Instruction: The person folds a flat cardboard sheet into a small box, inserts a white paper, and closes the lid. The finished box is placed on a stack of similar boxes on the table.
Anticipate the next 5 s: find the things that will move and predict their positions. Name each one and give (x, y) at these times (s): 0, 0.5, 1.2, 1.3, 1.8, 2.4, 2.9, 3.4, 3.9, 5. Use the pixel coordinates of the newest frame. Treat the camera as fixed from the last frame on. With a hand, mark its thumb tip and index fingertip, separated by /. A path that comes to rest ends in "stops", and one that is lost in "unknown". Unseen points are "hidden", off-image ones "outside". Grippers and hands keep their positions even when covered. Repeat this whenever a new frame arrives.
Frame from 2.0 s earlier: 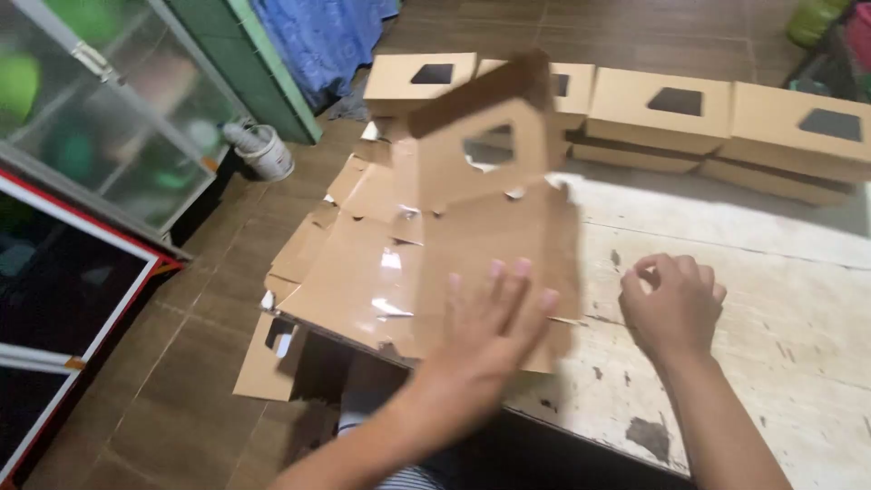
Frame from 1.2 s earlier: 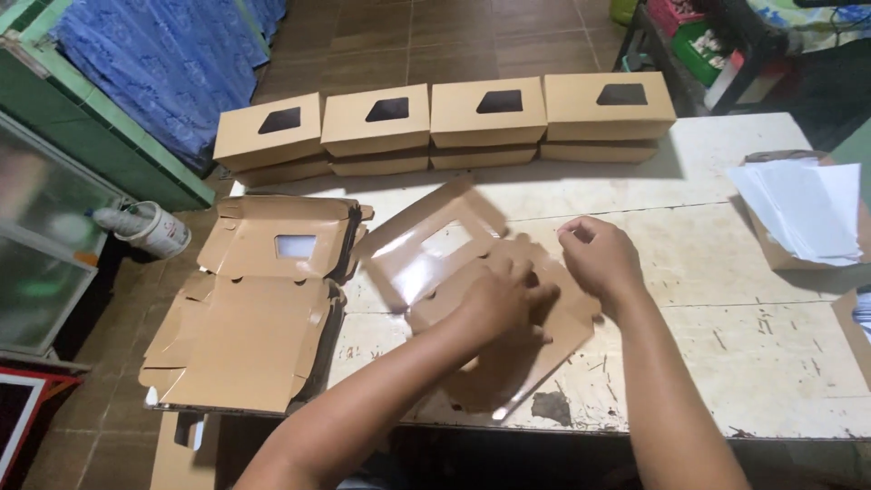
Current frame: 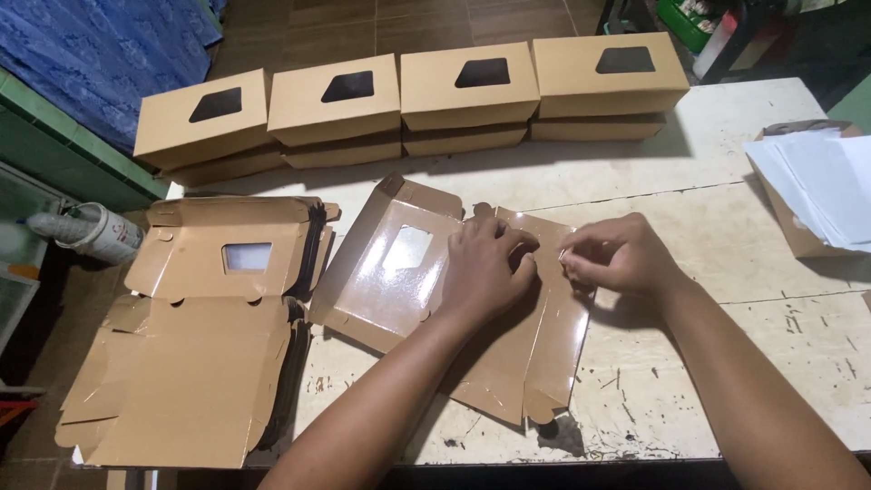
flat brown cardboard box blank with window: (456, 297) (454, 296) (456, 294) (458, 296) (455, 290) (474, 285) (469, 288) (468, 289) (481, 287) (520, 304)
left hand: (528, 260)/(530, 250) (532, 260)/(531, 249) (526, 261)/(531, 250) (523, 263)/(531, 250) (499, 290)/(507, 249) (483, 260)/(502, 226) (483, 256)/(505, 226) (480, 252)/(506, 225) (495, 259)/(514, 228) (519, 274)/(512, 223)
right hand: (559, 271)/(552, 257) (563, 288)/(553, 270) (572, 252)/(560, 228) (570, 248)/(557, 219) (571, 248)/(561, 222) (585, 252)/(563, 229) (546, 294)/(539, 273) (520, 303)/(538, 278) (568, 249)/(553, 235) (561, 254)/(553, 247)

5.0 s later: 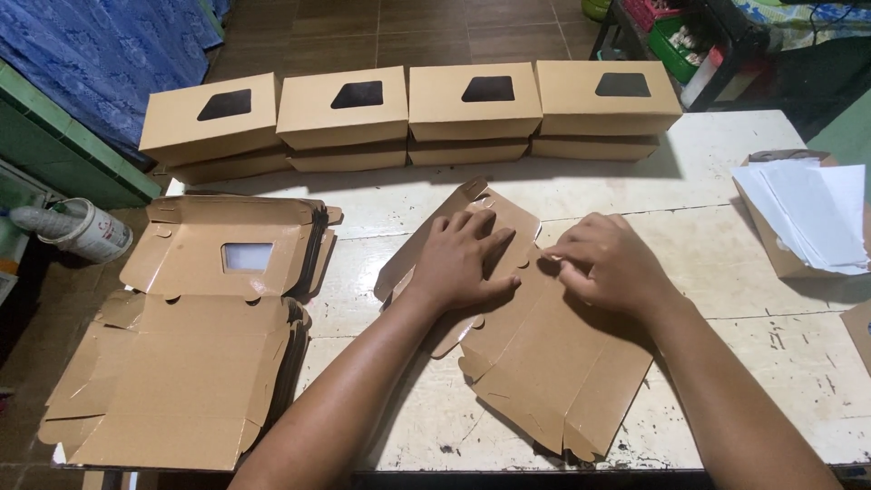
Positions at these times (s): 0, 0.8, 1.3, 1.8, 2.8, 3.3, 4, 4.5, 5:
flat brown cardboard box blank with window: (517, 313) (517, 313) (518, 312) (520, 308) (523, 341) (520, 340) (522, 340) (518, 347) (512, 355)
left hand: (517, 283)/(511, 233) (517, 282)/(511, 234) (517, 281)/(513, 233) (516, 283)/(488, 231) (496, 249)/(503, 245) (493, 248)/(503, 241) (495, 256)/(504, 247) (499, 267)/(509, 260) (505, 274)/(515, 264)
right hand: (559, 265)/(551, 258) (536, 276)/(539, 266) (530, 280)/(532, 254) (575, 254)/(558, 225) (546, 288)/(542, 282) (537, 293)/(538, 284) (553, 280)/(529, 242) (557, 267)/(551, 252) (552, 265)/(560, 237)

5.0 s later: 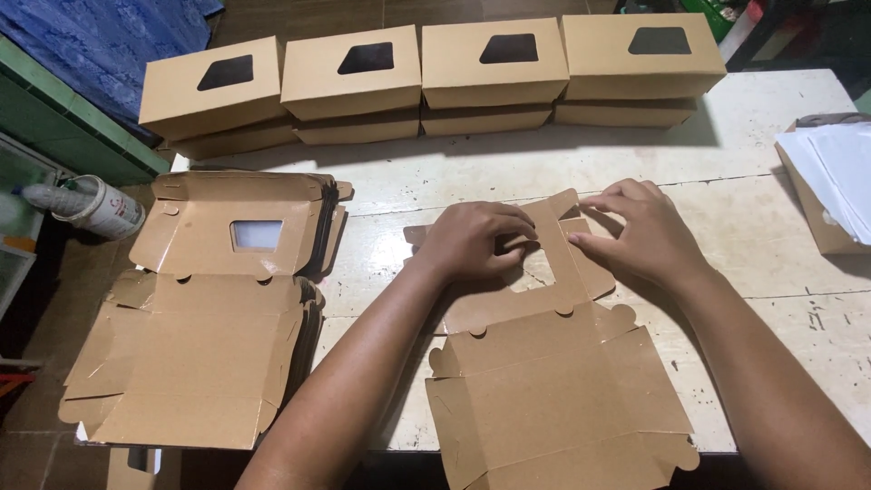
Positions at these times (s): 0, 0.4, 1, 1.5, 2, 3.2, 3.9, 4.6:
flat brown cardboard box blank with window: (531, 335) (525, 347) (523, 348) (529, 346) (544, 339) (544, 326) stops
left hand: (526, 252)/(535, 241) (531, 260)/(538, 245) (530, 260)/(538, 246) (536, 273)/(552, 249) (548, 262)/(549, 238) (488, 201)/(485, 163) (511, 224)/(507, 191) (491, 198)/(495, 171)
right hand: (574, 241)/(583, 211) (569, 251)/(555, 219) (575, 251)/(551, 230) (572, 239)/(561, 192) (597, 220)/(587, 192) (562, 243)/(556, 216) stops

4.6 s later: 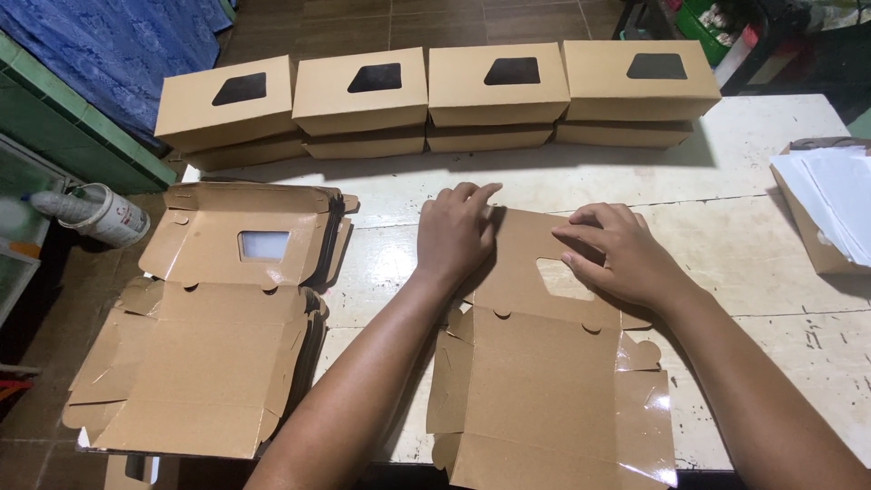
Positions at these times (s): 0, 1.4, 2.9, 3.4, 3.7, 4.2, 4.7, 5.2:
flat brown cardboard box blank with window: (546, 339) (552, 338) (540, 327) (553, 319) stops
left hand: (493, 213)/(497, 187) (507, 253)/(510, 253) (510, 270)/(507, 215) (532, 294)/(530, 234) (529, 281)/(523, 243) (542, 272)/(521, 250) (526, 258)/(530, 216) (501, 240)/(500, 198)
right hand: (561, 257)/(556, 233) (560, 264)/(562, 258) (520, 274)/(521, 232) (536, 265)/(535, 195) (535, 260)/(534, 231) (538, 261)/(535, 235) (539, 262)/(531, 203) (538, 281)/(512, 238)

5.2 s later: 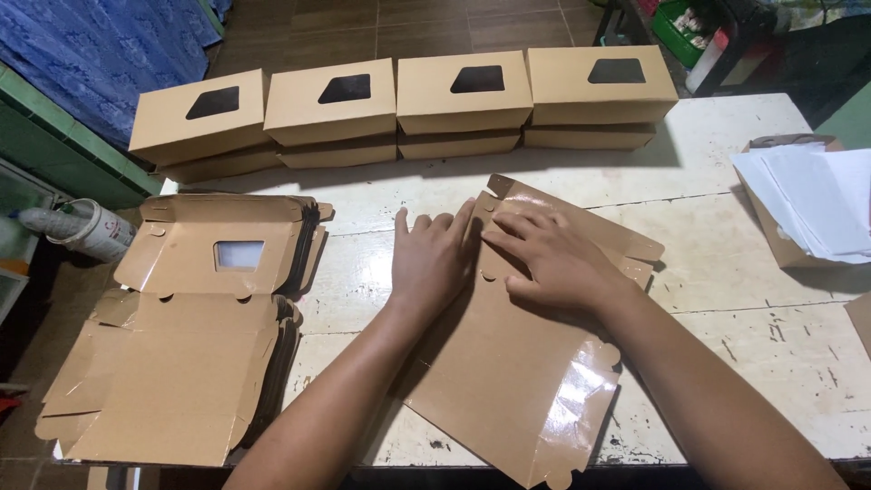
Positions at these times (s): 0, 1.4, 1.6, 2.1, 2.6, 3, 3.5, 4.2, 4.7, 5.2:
flat brown cardboard box blank with window: (525, 316) (516, 294) (516, 293) (514, 293) (523, 293) (540, 279) (541, 276) (539, 274) (542, 274) (547, 272)
left hand: (473, 243)/(471, 202) (484, 268)/(499, 232) (479, 256)/(493, 213) (460, 237)/(468, 205) (469, 238)/(467, 187) (481, 251)/(502, 196) (493, 276)/(494, 243) (493, 255)/(496, 230) (449, 228)/(449, 177) (454, 233)/(439, 160)
right hand: (508, 282)/(483, 242) (521, 248)/(502, 218) (523, 249)/(509, 220) (529, 250)/(515, 220) (487, 280)/(490, 237) (514, 256)/(512, 222) (524, 250)/(518, 219) (527, 254)/(519, 217) (526, 263)/(497, 229) (532, 258)/(490, 237)

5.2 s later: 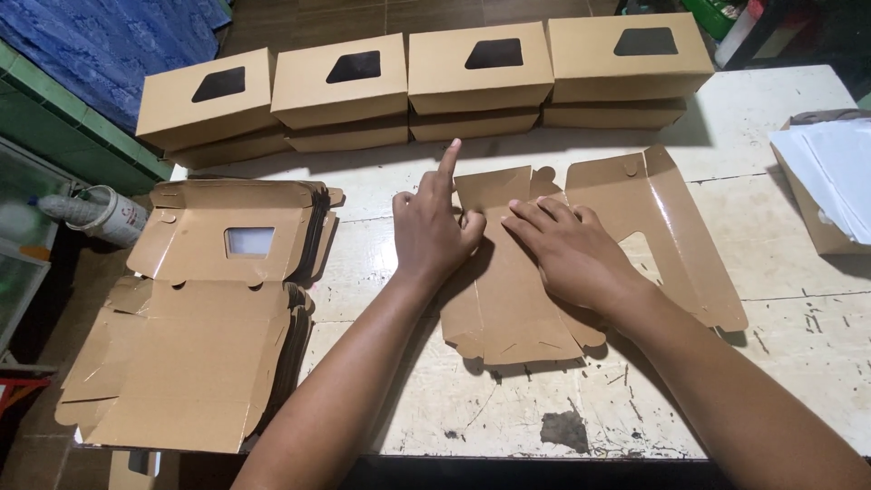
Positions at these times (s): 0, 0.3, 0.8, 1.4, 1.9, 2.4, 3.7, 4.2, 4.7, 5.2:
flat brown cardboard box blank with window: (565, 259) (566, 259) (565, 259) (567, 258) (566, 258) (565, 258) (576, 250) (580, 247) (589, 244) (595, 247)
left hand: (467, 218)/(452, 142) (466, 228)/(460, 155) (454, 218)/(456, 163) (444, 196)/(428, 144) (453, 176)/(443, 168) (448, 182)/(458, 164) (503, 221)/(494, 165) (505, 265)/(515, 182) (511, 269)/(530, 189) (519, 266)/(539, 196)
right hand: (549, 244)/(504, 222) (550, 244)/(506, 224) (550, 247)/(506, 225) (502, 305)/(509, 221) (497, 306)/(508, 221) (497, 306)/(508, 221) (572, 233)/(572, 227) (568, 230)/(559, 215) (568, 245)/(553, 226) (585, 284)/(567, 266)

